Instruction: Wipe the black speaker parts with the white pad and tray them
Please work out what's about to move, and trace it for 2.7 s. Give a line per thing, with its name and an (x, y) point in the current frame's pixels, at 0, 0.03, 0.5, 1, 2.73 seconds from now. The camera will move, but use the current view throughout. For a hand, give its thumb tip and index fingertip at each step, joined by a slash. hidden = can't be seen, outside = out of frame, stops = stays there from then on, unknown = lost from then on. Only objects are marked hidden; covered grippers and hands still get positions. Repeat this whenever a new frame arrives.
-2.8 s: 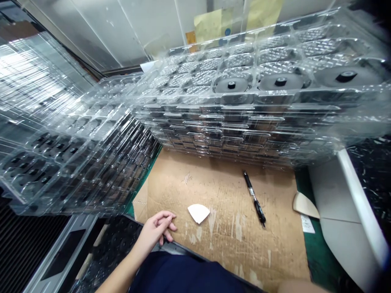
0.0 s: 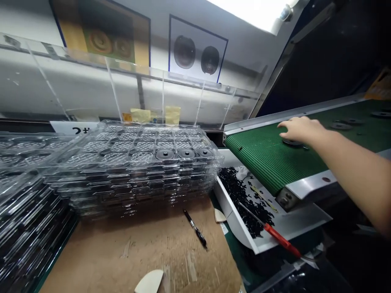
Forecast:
white wedge-shaped pad: (150, 282) (150, 282) (150, 282) (150, 282) outside
black oval speaker part: (293, 142) (294, 143) (253, 203) outside hidden

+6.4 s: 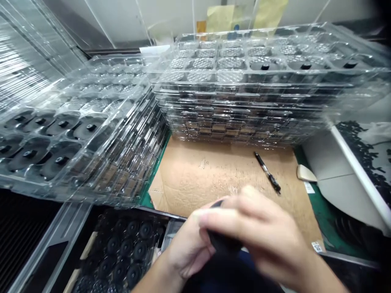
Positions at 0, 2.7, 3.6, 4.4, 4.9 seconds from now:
white wedge-shaped pad: hidden hidden (240, 207) (229, 193) (229, 193)
black oval speaker part: hidden (229, 248) (209, 214) (218, 222) (216, 225)
right hand: (237, 218)/(211, 208) (266, 240)/(239, 240) (243, 205)/(233, 196) (244, 217)/(241, 203) (231, 216)/(228, 211)

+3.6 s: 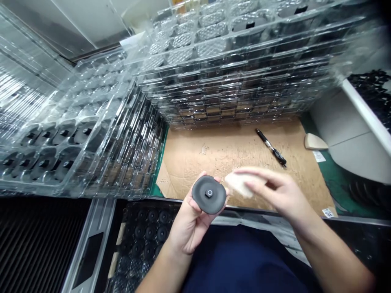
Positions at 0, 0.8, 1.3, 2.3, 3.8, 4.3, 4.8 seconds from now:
white wedge-shaped pad: (238, 184) (230, 174) stops
black oval speaker part: (209, 195) (217, 201) (216, 204) (208, 34) stops
left hand: (197, 200)/(204, 177) (225, 223)/(189, 174) (203, 200)/(212, 200) outside/(207, 8) unknown
right hand: (240, 182)/(230, 174) (242, 192)/(238, 180) (226, 193)/(225, 189) (219, 137)/(217, 140) unknown

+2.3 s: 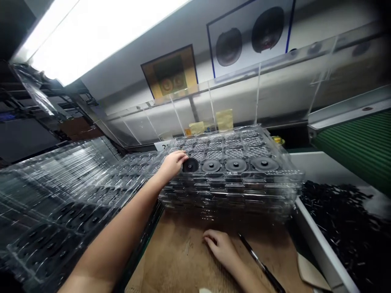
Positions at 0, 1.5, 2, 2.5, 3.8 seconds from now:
white wedge-shaped pad: (205, 291) (205, 291) (205, 291) (205, 291) outside
black oval speaker part: hidden outside outside (328, 236) outside
right hand: (203, 237)/(203, 239) outside unknown

